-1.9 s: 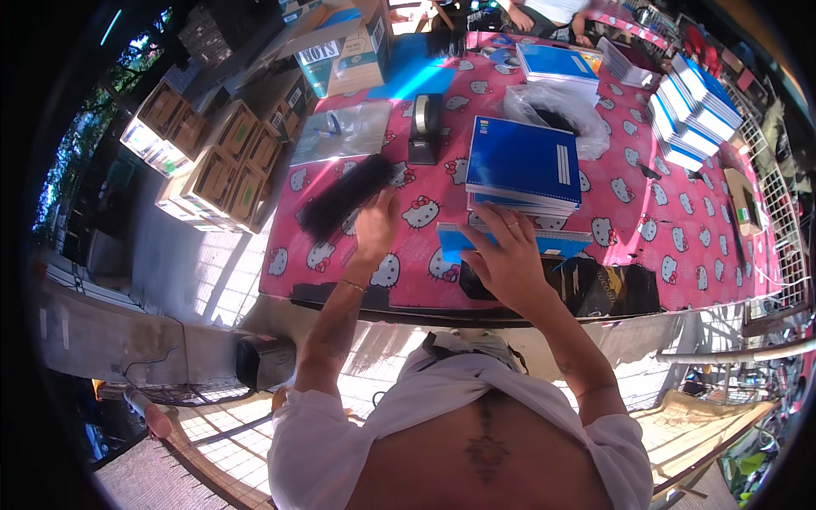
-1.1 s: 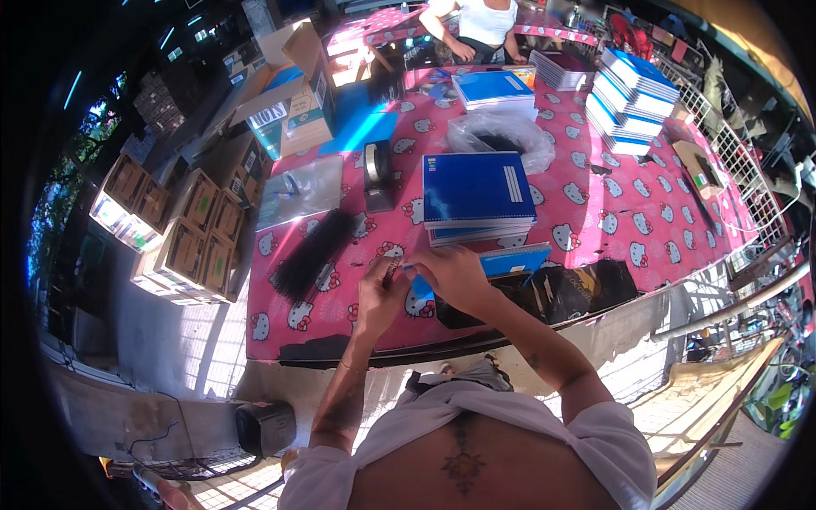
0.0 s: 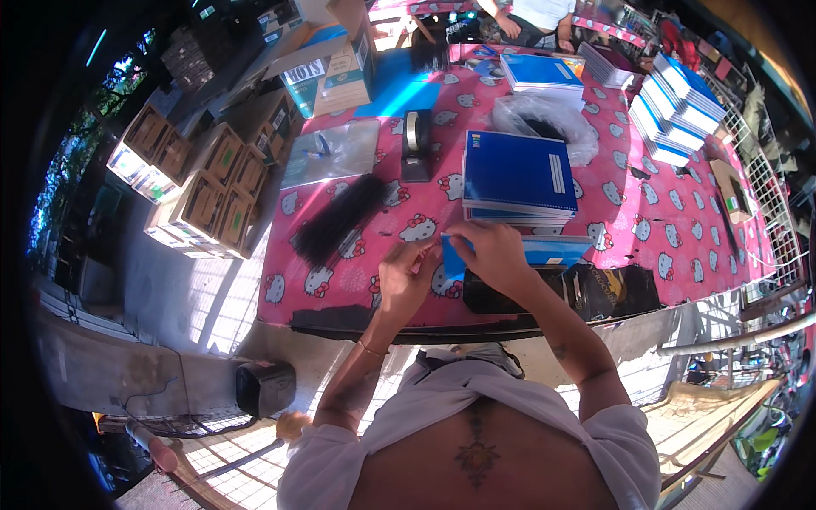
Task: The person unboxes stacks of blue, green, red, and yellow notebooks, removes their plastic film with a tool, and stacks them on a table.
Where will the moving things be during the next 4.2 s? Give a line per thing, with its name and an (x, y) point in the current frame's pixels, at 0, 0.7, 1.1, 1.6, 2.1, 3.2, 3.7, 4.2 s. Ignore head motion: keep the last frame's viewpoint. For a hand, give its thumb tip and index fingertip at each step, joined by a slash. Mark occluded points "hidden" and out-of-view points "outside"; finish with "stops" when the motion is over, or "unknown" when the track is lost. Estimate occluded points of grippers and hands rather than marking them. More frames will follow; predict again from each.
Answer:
light blue notebook: (529, 252) (534, 252) (537, 251) (522, 255) (514, 253) (494, 250) (505, 245) (522, 258)
black spiral binding coil: (402, 251) (405, 232) (407, 231) (407, 220) (411, 223) (418, 230) (452, 221) (479, 237)
left hand: (437, 253)/(434, 240) (444, 244)/(445, 229) (445, 251)/(447, 238) (456, 229)/(444, 216) (476, 270)/(449, 228) (494, 293)/(474, 251) (506, 288)/(485, 248) (500, 252)/(491, 243)
right hand: (457, 241)/(456, 234) (463, 243)/(458, 234) (467, 248)/(461, 241) (484, 244)/(478, 235) (484, 242)/(477, 231) (516, 247)/(504, 232) (513, 255)/(506, 222) (542, 268)/(531, 249)

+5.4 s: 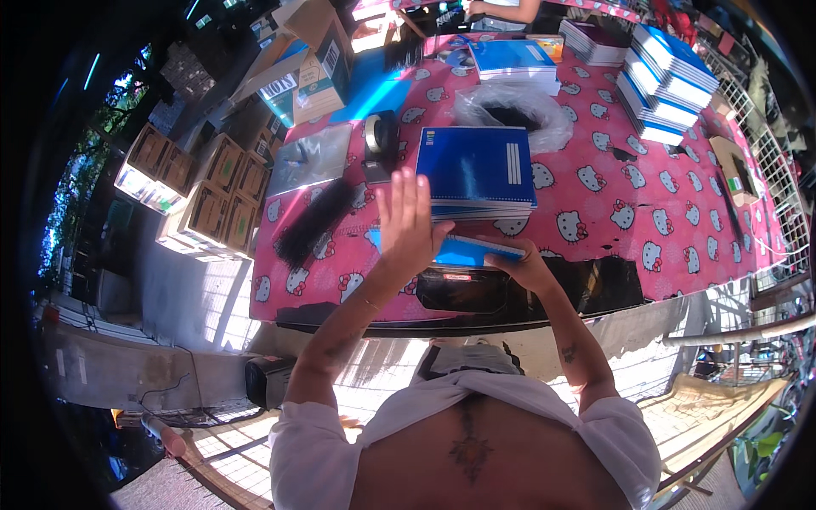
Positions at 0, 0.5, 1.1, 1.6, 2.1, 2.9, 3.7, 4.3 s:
light blue notebook: (456, 250) (458, 250) (430, 243) (464, 260) (533, 303) (520, 258) (527, 259) (530, 269)
blue-handled pliers: (301, 154) (301, 154) (301, 154) (301, 154) (302, 158) (348, 255) (410, 262) (416, 269)
black slotted notebook holder: (464, 288) (463, 290) (476, 301) (469, 288) (501, 313) (472, 284) (484, 281) (484, 281)
black spiral binding coil: (427, 235) (433, 232) (440, 230) (462, 250) (537, 296) (515, 238) (513, 253) (513, 256)
left hand: (462, 296)/(450, 257) (481, 253)/(465, 205) (512, 267)/(500, 219) (374, 175)/(346, 144) (295, 171)/(295, 163) (337, 244)/(352, 241) (413, 254)/(426, 249) (415, 259)/(434, 253)
right hand: (486, 259)/(477, 240) (485, 258)/(479, 239) (486, 263)/(479, 241) (496, 280)/(495, 260) (507, 358)/(527, 338) (469, 276)/(468, 263) (448, 235)/(452, 232) (452, 238)/(452, 228)

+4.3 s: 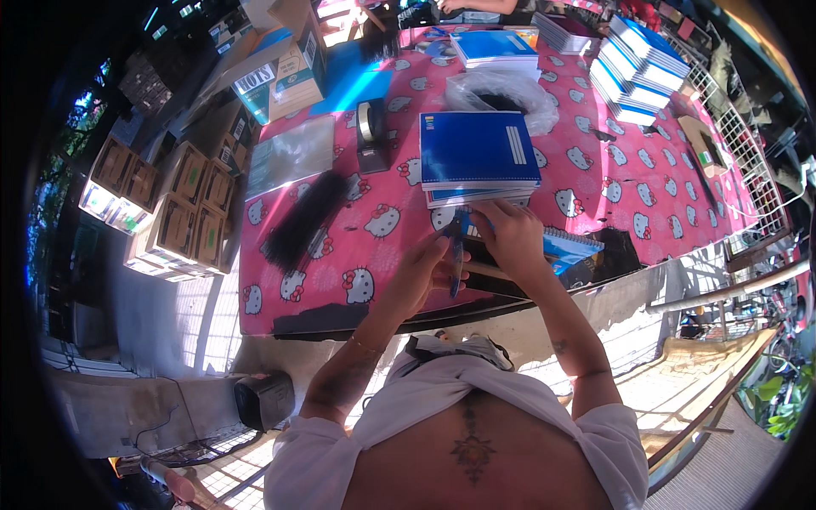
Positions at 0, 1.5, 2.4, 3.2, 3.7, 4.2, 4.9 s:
light blue notebook: (542, 245) (611, 197) stops
dark blue notebook: (478, 148) (478, 148) (473, 145) (478, 138) (474, 139) (474, 140) (587, 200)
blue-handled pliers: (456, 249) (371, 267) stops
left hand: (444, 241)/(457, 234) (468, 447)/(493, 452) (476, 184)/(484, 168) (482, 169)/(484, 163) (475, 167)/(475, 161) (478, 170)/(478, 164) (590, 179)/(603, 164)
right hand: (478, 217)/(479, 206) (676, 393)/(665, 393) (526, 256)/(519, 233) (527, 191)/(534, 174) (521, 189)/(530, 171) (530, 179)/(533, 178) (572, 234)/(576, 212)

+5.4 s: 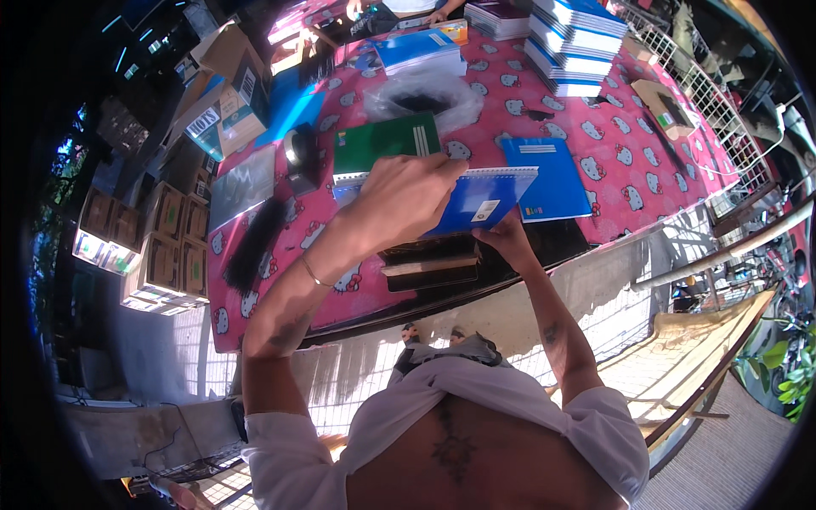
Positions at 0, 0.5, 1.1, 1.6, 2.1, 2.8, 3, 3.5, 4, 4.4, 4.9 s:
dark blue notebook: (469, 200) (412, 228) (414, 232) (435, 228) stops
black spiral binding coil: hidden hidden hidden (312, 251) (323, 244) (311, 239) (312, 236) (316, 227) (311, 230) (313, 230) (302, 236)
left hand: (448, 186)/(459, 170) (353, 255)/(325, 232) (272, 238)/(264, 228) (334, 249)/(334, 236) (347, 243)/(341, 232) (344, 234)/(338, 224) (349, 235)/(343, 223) (352, 235)/(350, 226) (349, 230)/(345, 224) (349, 231)/(343, 221) (340, 236)/(340, 221)
right hand: (474, 229)/(476, 211) (451, 238)/(460, 216) (481, 220)/(506, 183) (359, 228)/(354, 221) (356, 229)/(354, 223) (361, 233)/(355, 224) stops

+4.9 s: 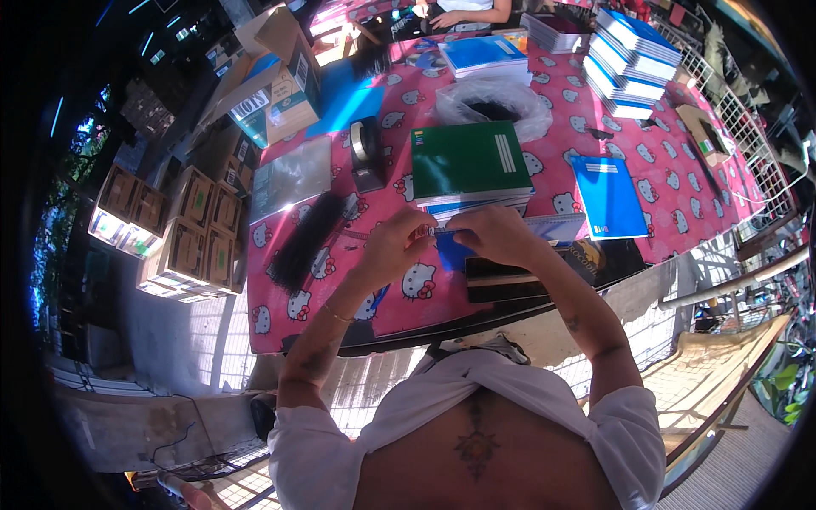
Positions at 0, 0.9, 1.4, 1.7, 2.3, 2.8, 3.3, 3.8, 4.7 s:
dark blue notebook: (523, 233) (526, 235) (503, 236) (496, 236) (491, 239) (488, 239) (491, 234) (501, 241) (500, 240)
black spiral binding coil: (389, 236) (397, 235) (396, 235) (391, 236) (404, 228) (418, 224) (405, 223) (428, 219) (477, 226)
left hand: (433, 239)/(434, 223) (445, 235)/(441, 224) (440, 238)/(437, 227) (445, 231)/(439, 225) (484, 278)/(452, 243) (492, 273)/(468, 236) (492, 241)/(461, 200) (504, 233)/(472, 188) (518, 294)/(499, 252)
right hand: (458, 240)/(450, 228) (460, 241)/(454, 231) (480, 232)/(472, 227) (480, 231)/(472, 223) (477, 229)/(473, 222) (507, 238)/(503, 223) (506, 240)/(493, 221) (506, 240)/(498, 210) (541, 242)/(533, 223)

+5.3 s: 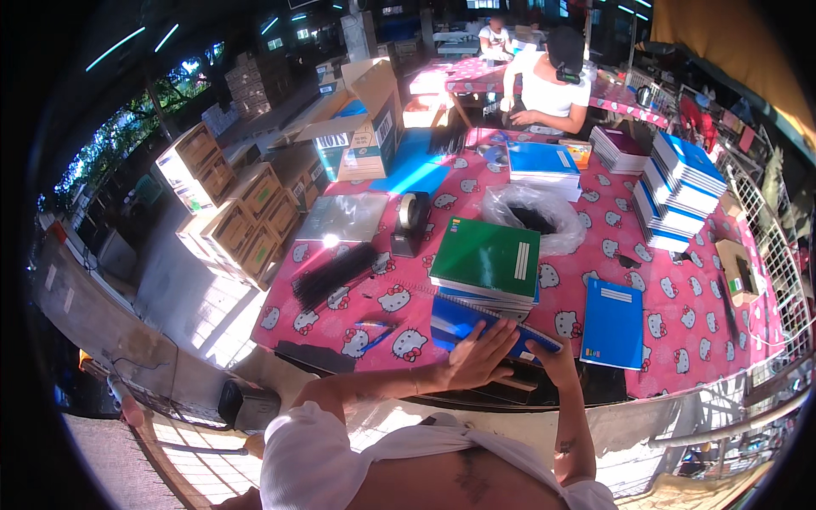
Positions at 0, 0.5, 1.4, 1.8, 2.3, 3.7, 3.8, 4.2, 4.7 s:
dark blue notebook: (485, 325) (480, 327) (530, 339) (492, 343) (505, 351) (622, 323) stops
green notebook: (487, 256) (487, 256) (487, 256) (487, 256) (487, 256) (487, 256) (487, 256) (492, 251) (541, 321)
blue-handled pliers: (379, 333) (379, 333) (379, 333) (379, 319) (432, 346) (385, 358) stops
black slotted notebook holder: (510, 379) (510, 379) (504, 370) (467, 364) (480, 360) stops
black spiral binding coil: (474, 307) (487, 310) (551, 330) (515, 323) (524, 332) hidden hidden hidden hidden
left hand: (521, 347)/(522, 303) (520, 392)/(528, 347) (428, 347)/(422, 318) (384, 329)/(381, 307) (416, 333)/(435, 336) (438, 293)/(442, 278) (463, 289)/(470, 274) (486, 283)/(493, 271) (540, 301)/(543, 289)
right hand: (528, 343)/(528, 329) (523, 346)/(522, 331) (514, 395)/(534, 381) (468, 364)/(470, 345) (458, 317)/(464, 312) (580, 326)/(577, 326) (583, 324)/(579, 325) (562, 323)/(564, 306) (539, 349)/(548, 333)

